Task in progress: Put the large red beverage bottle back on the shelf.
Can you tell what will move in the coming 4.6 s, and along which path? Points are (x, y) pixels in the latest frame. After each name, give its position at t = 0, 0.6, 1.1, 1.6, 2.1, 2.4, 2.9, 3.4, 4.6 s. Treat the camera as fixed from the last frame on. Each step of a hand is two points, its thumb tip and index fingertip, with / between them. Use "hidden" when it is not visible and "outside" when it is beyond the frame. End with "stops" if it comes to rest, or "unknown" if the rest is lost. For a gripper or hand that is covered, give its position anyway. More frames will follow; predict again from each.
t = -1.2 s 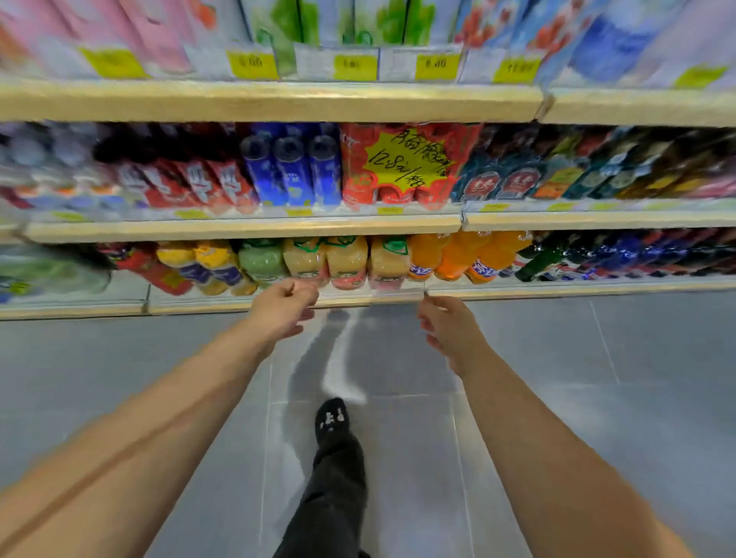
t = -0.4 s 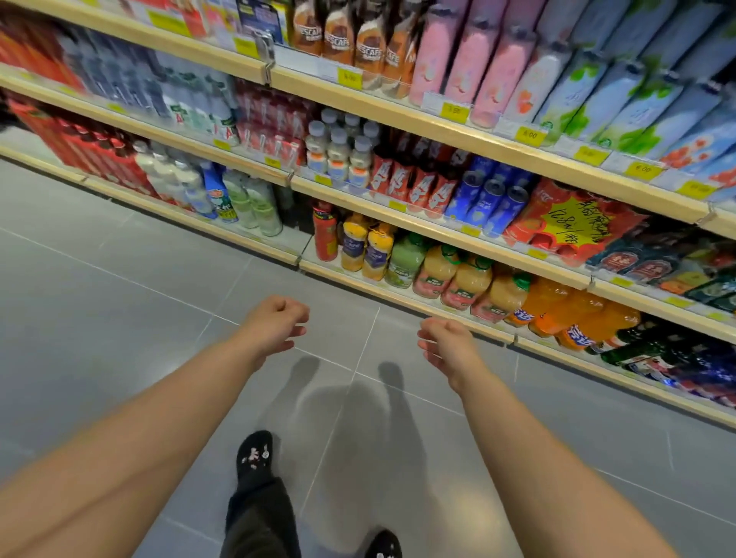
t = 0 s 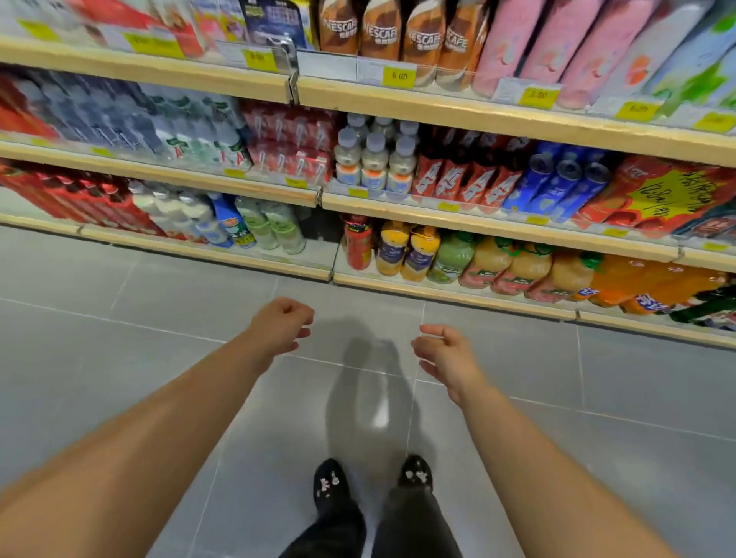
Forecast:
large red beverage bottle: (359, 244) (359, 244) (359, 244) (359, 235) (344, 230) (333, 239) (303, 260) (139, 274) outside
left hand: (312, 309)/(312, 313) (331, 221)/(328, 225) (349, 243)/(340, 232) (357, 250)/(354, 232) (348, 242)/(339, 228) (340, 245)/(332, 238) (310, 261)/(308, 262) (137, 272)/(157, 268) outside
right hand: (415, 344)/(419, 331) (371, 254)/(380, 252) (361, 264)/(370, 257) (350, 262)/(370, 247) (334, 261)/(360, 241) (332, 268)/(350, 248) (303, 292)/(329, 272) (150, 323)/(189, 274) outside

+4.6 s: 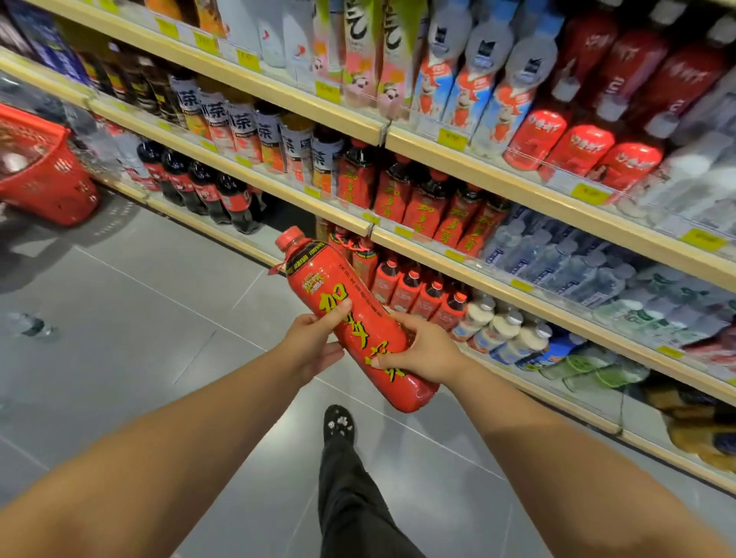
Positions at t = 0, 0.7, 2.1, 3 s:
large red beverage bottle: (357, 322) (245, 204) (294, 231) (310, 234)
left hand: (352, 295)/(344, 306) (255, 211)/(253, 222) (300, 228)/(302, 226) (311, 242)/(311, 233)
right hand: (370, 364)/(374, 317) (260, 251)/(276, 233) (295, 253)/(310, 245) (310, 264)/(316, 253)

